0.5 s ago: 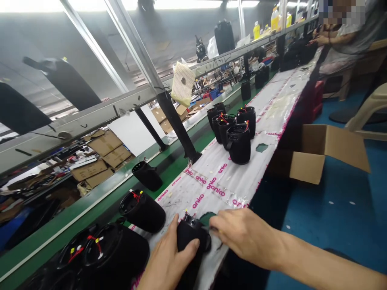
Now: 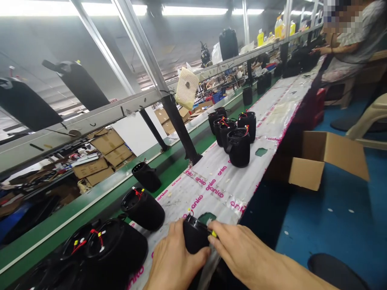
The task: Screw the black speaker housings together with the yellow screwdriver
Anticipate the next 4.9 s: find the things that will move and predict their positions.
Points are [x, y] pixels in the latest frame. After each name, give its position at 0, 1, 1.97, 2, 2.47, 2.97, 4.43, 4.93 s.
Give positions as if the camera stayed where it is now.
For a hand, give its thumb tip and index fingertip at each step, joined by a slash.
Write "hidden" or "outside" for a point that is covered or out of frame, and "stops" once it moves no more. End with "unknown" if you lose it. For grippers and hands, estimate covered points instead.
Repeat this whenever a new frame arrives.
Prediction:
yellow and black screwdriver: [212, 233] hidden hidden hidden hidden hidden [124, 184] [190, 148]
black speaker housing: [196, 236] [196, 231] [199, 235] [199, 236] [201, 236] [200, 236] hidden [147, 225]
black speaker housing: [147, 177] [147, 177] [147, 177] [147, 177] [147, 177] [147, 177] [114, 197] [167, 174]
left hand: [201, 246]/[188, 223] [200, 240]/[187, 217] [203, 240]/[186, 219] [203, 240]/[186, 219] [203, 241]/[185, 220] [203, 240]/[187, 214] unknown
right hand: [217, 237]/[215, 243] [214, 238]/[210, 238] [212, 237]/[214, 245] [212, 238]/[213, 245] [218, 240]/[213, 242] [215, 239]/[213, 241] [124, 193]/[125, 186] [186, 160]/[190, 158]

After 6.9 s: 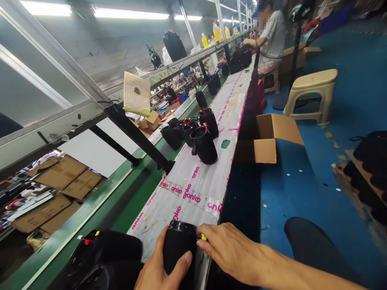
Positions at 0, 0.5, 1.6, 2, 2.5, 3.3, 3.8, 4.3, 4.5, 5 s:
yellow and black screwdriver: [203, 237] [204, 236] [198, 228] [208, 221] [207, 231] [206, 235] hidden hidden hidden hidden
black speaker housing: [180, 247] [180, 247] [178, 241] [186, 242] [190, 240] [192, 244] [190, 242] stops
left hand: [181, 249]/[166, 227] [182, 247]/[168, 228] [180, 245]/[165, 227] [188, 249]/[166, 223] [192, 248]/[173, 223] [193, 256]/[176, 219] [190, 254]/[176, 219] [191, 250]/[175, 220] [191, 248]/[175, 219] [194, 247]/[175, 219]
right hand: [201, 243]/[200, 241] [203, 244]/[204, 242] [198, 239]/[201, 238] [204, 225]/[203, 228] [207, 236]/[207, 242] [207, 239]/[210, 244] [208, 237]/[205, 235] [211, 239]/[203, 234] [212, 242]/[201, 232] [211, 241]/[201, 230]

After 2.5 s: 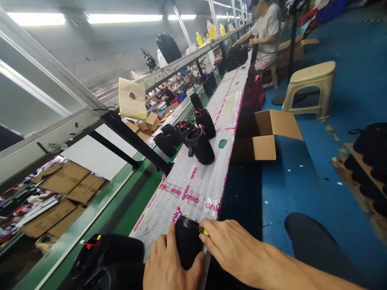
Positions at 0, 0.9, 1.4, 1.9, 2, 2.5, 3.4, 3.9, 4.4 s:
right hand: [205, 236]/[205, 242] [205, 240]/[208, 244] [207, 238]/[203, 236] [210, 240]/[202, 234] [210, 242]/[200, 233] [209, 242]/[200, 230] [199, 228]/[204, 230] [200, 230]/[206, 234] [200, 232]/[205, 234]

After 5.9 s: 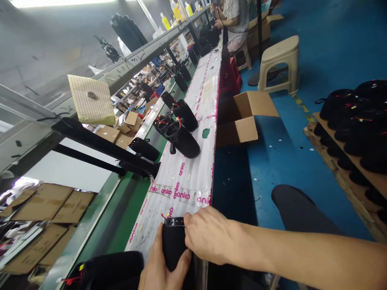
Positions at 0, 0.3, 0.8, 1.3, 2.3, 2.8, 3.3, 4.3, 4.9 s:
yellow and black screwdriver: hidden hidden [203, 211] [197, 229] hidden hidden hidden [163, 247] [159, 261]
black speaker housing: [175, 242] [176, 241] [179, 240] [182, 240] [183, 242] [183, 242] [182, 240] [148, 270] [146, 269]
left hand: [181, 246]/[160, 225] [181, 245]/[160, 224] [182, 247]/[162, 221] [186, 246]/[164, 219] [187, 247]/[166, 219] [188, 247]/[167, 220] [187, 246]/[165, 221] [150, 262]/[126, 246] [145, 262]/[116, 254]
right hand: [197, 240]/[199, 242] [193, 234]/[196, 233] [199, 217]/[197, 220] [199, 233]/[203, 238] [195, 233]/[200, 234] [198, 234]/[198, 231] [201, 234]/[196, 233] [159, 253]/[163, 252] [165, 262]/[170, 264]

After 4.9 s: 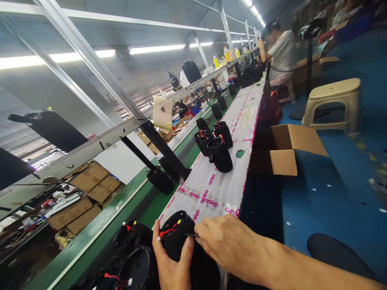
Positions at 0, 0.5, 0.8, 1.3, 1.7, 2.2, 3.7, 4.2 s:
yellow and black screwdriver: [195, 235] [196, 233] [195, 231] [189, 233] [196, 229] [195, 232] [204, 232] [195, 228]
black speaker housing: [180, 240] [181, 238] [181, 236] [178, 236] [179, 235] [182, 234] [187, 239] [187, 235]
left hand: [183, 232]/[158, 221] [185, 231]/[166, 222] [185, 231]/[166, 223] [183, 232]/[164, 224] [183, 231]/[167, 221] [186, 231]/[169, 218] [184, 227]/[169, 216] [186, 227]/[171, 215]
right hand: [201, 237]/[203, 241] [203, 238]/[205, 244] [212, 240]/[207, 245] [208, 246]/[199, 244] [209, 235]/[206, 238] [215, 237]/[208, 241] [205, 233]/[207, 236] [212, 227]/[207, 229]

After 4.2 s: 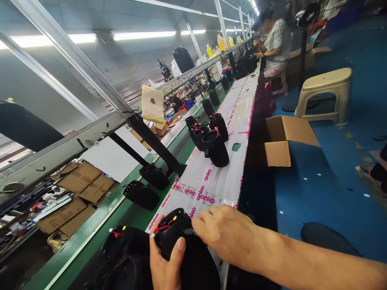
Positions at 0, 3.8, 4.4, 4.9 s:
yellow and black screwdriver: [190, 231] [212, 203] [213, 231] [217, 229]
black speaker housing: [180, 242] [152, 240] stops
black speaker housing: [142, 196] [190, 250] [192, 240] [194, 235]
left hand: [179, 232]/[163, 217] [196, 265]/[178, 221] [202, 237]/[183, 216] [205, 233]/[185, 215]
right hand: [208, 228]/[203, 232] [203, 227]/[205, 215] [212, 238]/[213, 237] [222, 228]/[220, 232]

